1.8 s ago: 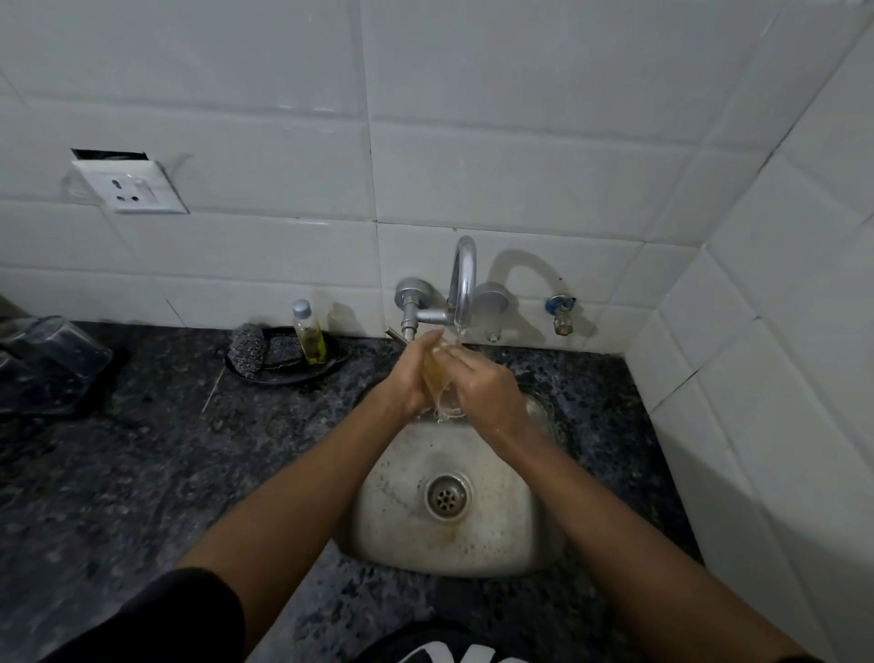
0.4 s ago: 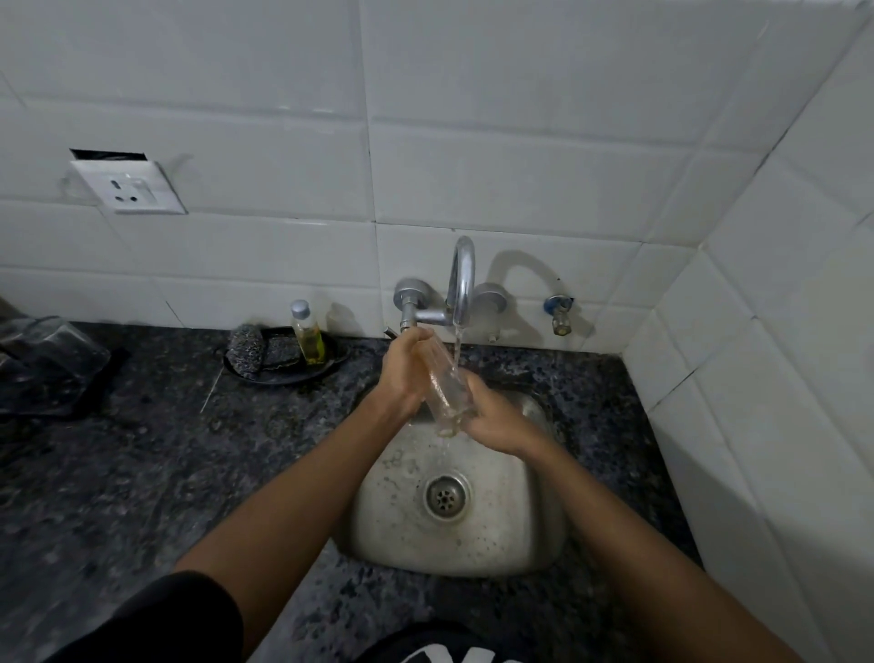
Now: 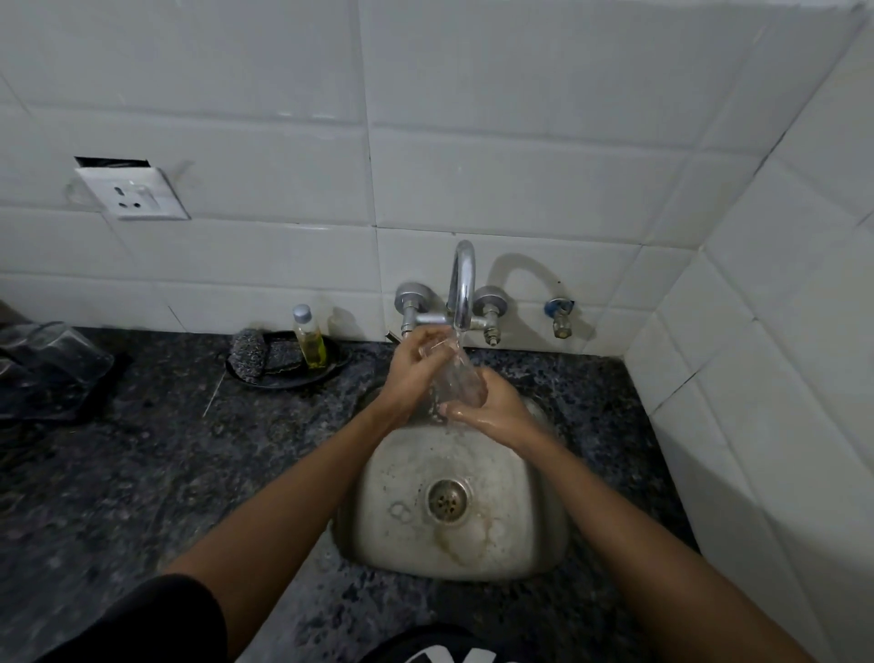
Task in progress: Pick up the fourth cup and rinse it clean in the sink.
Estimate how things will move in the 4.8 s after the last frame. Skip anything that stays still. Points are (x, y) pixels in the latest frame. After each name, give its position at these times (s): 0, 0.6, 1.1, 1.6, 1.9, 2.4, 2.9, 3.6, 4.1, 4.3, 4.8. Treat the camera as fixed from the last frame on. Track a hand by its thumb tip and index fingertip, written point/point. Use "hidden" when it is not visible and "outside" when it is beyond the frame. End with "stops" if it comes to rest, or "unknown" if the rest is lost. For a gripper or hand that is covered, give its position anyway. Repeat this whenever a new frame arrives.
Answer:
clear drinking glass: (456, 376) (478, 372) (476, 378) (478, 375) (477, 376) (474, 376) (471, 378) (471, 377) (468, 369) (460, 375) (450, 384)
left hand: (452, 347)/(450, 334) (456, 384)/(458, 351) (465, 391)/(464, 354) (463, 382)/(467, 346) (466, 381)/(467, 347) (466, 387)/(467, 353) (467, 384)/(466, 349) (472, 394)/(473, 351) (455, 390)/(459, 359) (442, 345)/(468, 358) (439, 366)/(464, 366)
right hand: (440, 409)/(458, 382) (459, 384)/(484, 365) (463, 392)/(477, 354) (457, 389)/(481, 351) (457, 395)/(477, 348) (455, 391)/(478, 353) (453, 400)/(466, 347) (466, 401)/(461, 355) (464, 386)/(461, 349) (458, 395)/(451, 347) (456, 403)/(444, 387)

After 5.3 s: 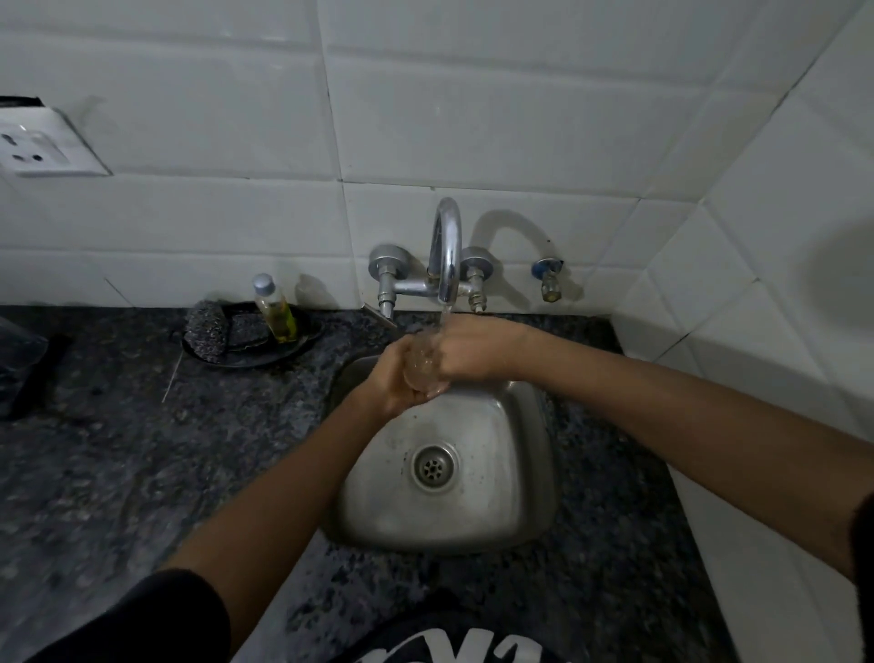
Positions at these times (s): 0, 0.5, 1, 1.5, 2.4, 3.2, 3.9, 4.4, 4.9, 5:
left hand: (428, 344)/(446, 348) (413, 337)/(436, 343) (411, 339)/(445, 339) (419, 336)/(443, 345) (418, 334)/(449, 338) (419, 330)/(449, 344) (408, 328)/(425, 338) (422, 321)/(427, 324) (394, 315)/(384, 307) (389, 315)/(385, 310)
right hand: (455, 368)/(461, 368) (433, 367)/(432, 367) (433, 378)/(430, 361) (451, 370)/(438, 369) (422, 369)/(415, 339) (442, 368)/(423, 360) (418, 378)/(437, 348) (409, 393)/(439, 352) (411, 384)/(434, 333) (414, 383)/(436, 334)

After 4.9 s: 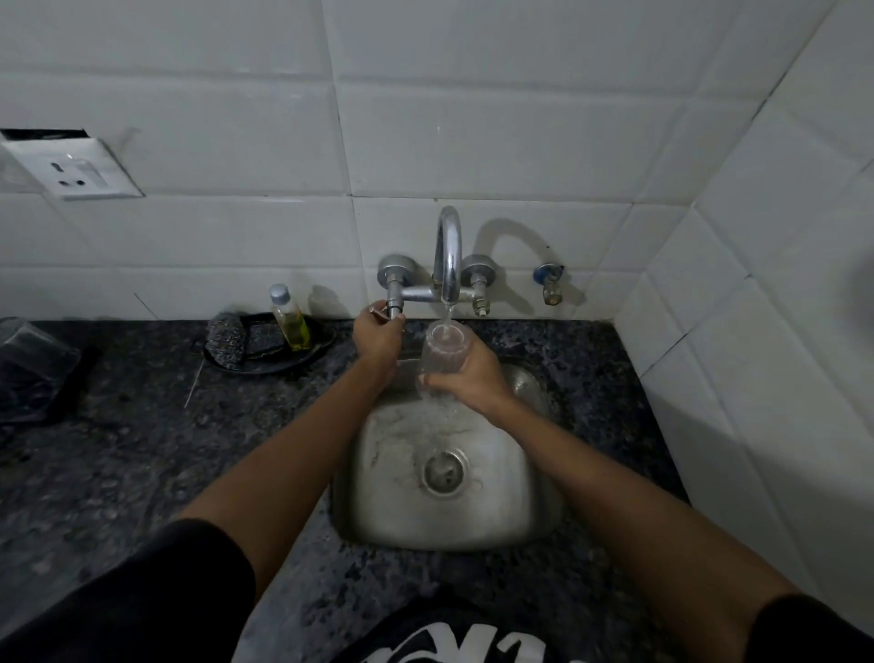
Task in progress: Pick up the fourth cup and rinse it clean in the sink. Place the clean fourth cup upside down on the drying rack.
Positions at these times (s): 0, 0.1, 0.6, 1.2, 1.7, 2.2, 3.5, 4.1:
clear drinking glass: (442, 355) (445, 355) (448, 355) (455, 360) (462, 366) (459, 371) (236, 378) outside
metal tap lever: (382, 313) (384, 314) (396, 314) (394, 326) (394, 326) (394, 326) (394, 326) hidden
left hand: (401, 320)/(392, 313) (397, 320)/(393, 315) (397, 321)/(395, 310) (404, 367)/(389, 333) (406, 380)/(392, 354) (402, 383)/(389, 357) (184, 452)/(158, 432) (13, 492)/outside
right hand: (419, 383)/(439, 335) (421, 382)/(442, 336) (424, 374)/(446, 333) (426, 369)/(460, 335) (431, 380)/(465, 338) (427, 386)/(464, 338) (201, 408)/(233, 350) outside

